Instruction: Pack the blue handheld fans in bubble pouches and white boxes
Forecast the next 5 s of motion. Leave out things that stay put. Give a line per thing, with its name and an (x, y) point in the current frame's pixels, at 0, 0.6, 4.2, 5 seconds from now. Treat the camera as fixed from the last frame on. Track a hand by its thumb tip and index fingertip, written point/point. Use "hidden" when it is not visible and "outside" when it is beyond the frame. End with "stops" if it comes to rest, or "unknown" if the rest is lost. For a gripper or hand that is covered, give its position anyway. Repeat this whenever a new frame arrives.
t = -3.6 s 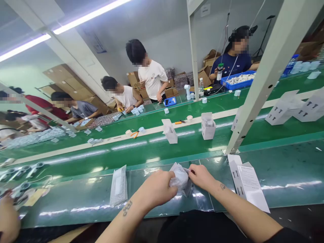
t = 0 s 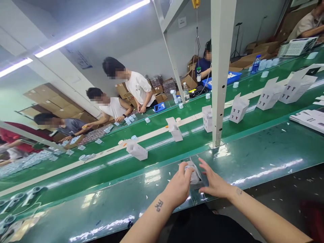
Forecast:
blue fan in bubble pouch: (189, 169) (179, 181) hidden hidden
white fan box: (195, 175) (179, 177) hidden (149, 140)
stack of flat white boxes: (309, 121) hidden outside (308, 111)
left hand: (187, 181)/(194, 172) (188, 201)/(189, 179) (296, 134)/(292, 136) (297, 114)/(280, 117)
right hand: (201, 189)/(195, 168) (188, 187)/(182, 171) outside (322, 106)/(318, 107)

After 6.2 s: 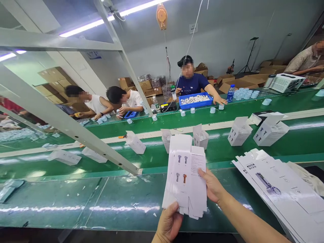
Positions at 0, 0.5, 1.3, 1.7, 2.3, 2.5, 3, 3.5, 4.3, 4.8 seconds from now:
stack of flat white boxes: (185, 177) (181, 198) (169, 197) (162, 202) (158, 203) (162, 205) outside stops
white fan box: hidden hidden hidden hidden hidden (177, 189) (167, 195) (153, 213) (134, 236) outside
left hand: (173, 204)/(173, 186) (167, 200)/(167, 194) (164, 197)/(164, 193) (167, 207)/(166, 206) (168, 199)/(169, 200) (170, 198)/(170, 199) (155, 216)/(157, 191) outside/(153, 220) (115, 231)/(131, 219) outside/(124, 221)
right hand: (197, 168)/(194, 162) (187, 182)/(185, 182) (183, 185)/(184, 183) (185, 187)/(188, 184) (184, 186)/(188, 186) (183, 188)/(187, 187) (174, 184)/(178, 176) (162, 191)/(162, 185) outside/(136, 201) outside/(131, 213)

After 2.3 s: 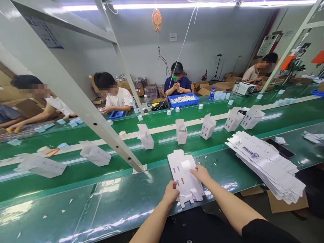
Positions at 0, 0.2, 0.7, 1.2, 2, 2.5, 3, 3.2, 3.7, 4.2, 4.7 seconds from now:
stack of flat white boxes: (185, 177) (188, 178) (195, 177) stops
white fan box: hidden (186, 174) (189, 171) (188, 180) (181, 198) (180, 213) (181, 204) (180, 193) (201, 203) (186, 189) (189, 196)
left hand: (180, 184)/(180, 185) (181, 183)/(181, 185) (185, 188)/(179, 171) (195, 208)/(190, 186) (174, 188)/(176, 185) (167, 204)/(168, 190) (163, 211)/(165, 202) (157, 214)/(169, 209) (165, 202)/(174, 202) (178, 195)/(175, 186) (194, 207)/(181, 191)
right hand: (192, 170)/(194, 170) (191, 172)/(193, 171) (193, 161)/(193, 156) (190, 163)/(186, 161) (192, 222)/(174, 173) (193, 238)/(170, 185) (186, 231)/(167, 193) (203, 217)/(165, 174) (223, 221)/(182, 214) (231, 222)/(164, 172) (226, 229)/(161, 175)

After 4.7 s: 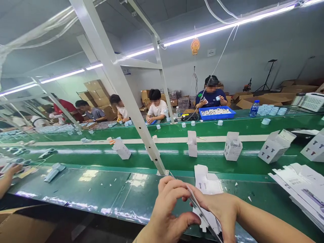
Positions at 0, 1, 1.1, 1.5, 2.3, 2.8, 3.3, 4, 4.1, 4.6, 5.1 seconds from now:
white fan box: (200, 209) (194, 235) (198, 218) (192, 220) (190, 205) (186, 211) (189, 219) (186, 221) (185, 222) (169, 224) (153, 214)
left hand: (202, 220)/(191, 198) outside outside/(174, 211) (177, 220)/(186, 186) (180, 201)/(182, 187) (180, 197)/(178, 185) (189, 210)/(183, 193) (184, 210)/(179, 193) (181, 209)/(178, 193) (157, 196)/(163, 187) (148, 196)/(162, 202)
right hand: outside/(179, 181) outside/(179, 195) outside/(184, 187) outside/(177, 182) (199, 236)/(187, 211) outside/(187, 186) outside/(185, 196) outside/(180, 199) outside/(177, 199) outside/(165, 198) outside/(145, 210)

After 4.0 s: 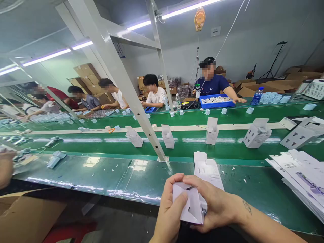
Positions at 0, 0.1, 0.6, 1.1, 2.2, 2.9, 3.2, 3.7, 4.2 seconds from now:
stack of flat white boxes: (209, 172) (209, 172) (209, 172) (209, 172) (202, 178) (215, 170) (232, 180) stops
white fan box: (188, 203) (188, 204) (173, 205) (157, 196) (121, 172) stops
white fan box: hidden hidden hidden hidden hidden (208, 175) (207, 165) (208, 172) (209, 169)
left hand: (186, 193)/(181, 178) (183, 192)/(180, 178) (159, 181)/(164, 173) (149, 180)/(163, 186) (156, 174)/(156, 169) (197, 197)/(204, 185) (195, 177)/(201, 174) (204, 195)/(207, 177) (201, 167)/(207, 172)
right hand: (196, 227)/(182, 183) (196, 229)/(179, 184) (180, 226)/(167, 183) (164, 223)/(147, 193) (211, 181)/(220, 181) (216, 175)/(217, 177) (214, 161)/(214, 164) (217, 167)/(217, 169) (214, 196)/(209, 147)

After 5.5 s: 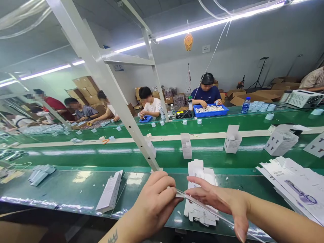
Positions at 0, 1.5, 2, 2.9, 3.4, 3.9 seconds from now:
white fan box: (202, 206) (190, 209) (179, 213) (174, 218) (167, 221) (154, 220)
left hand: (177, 197)/(178, 201) (174, 203)/(182, 184) (172, 194)/(169, 175) (173, 210)/(167, 193) (163, 209)/(159, 193) (131, 212)/(137, 193)
right hand: outside/(185, 179) outside/(188, 204) outside/(172, 194) (179, 237)/(168, 194) outside/(156, 199) outside/(147, 196)

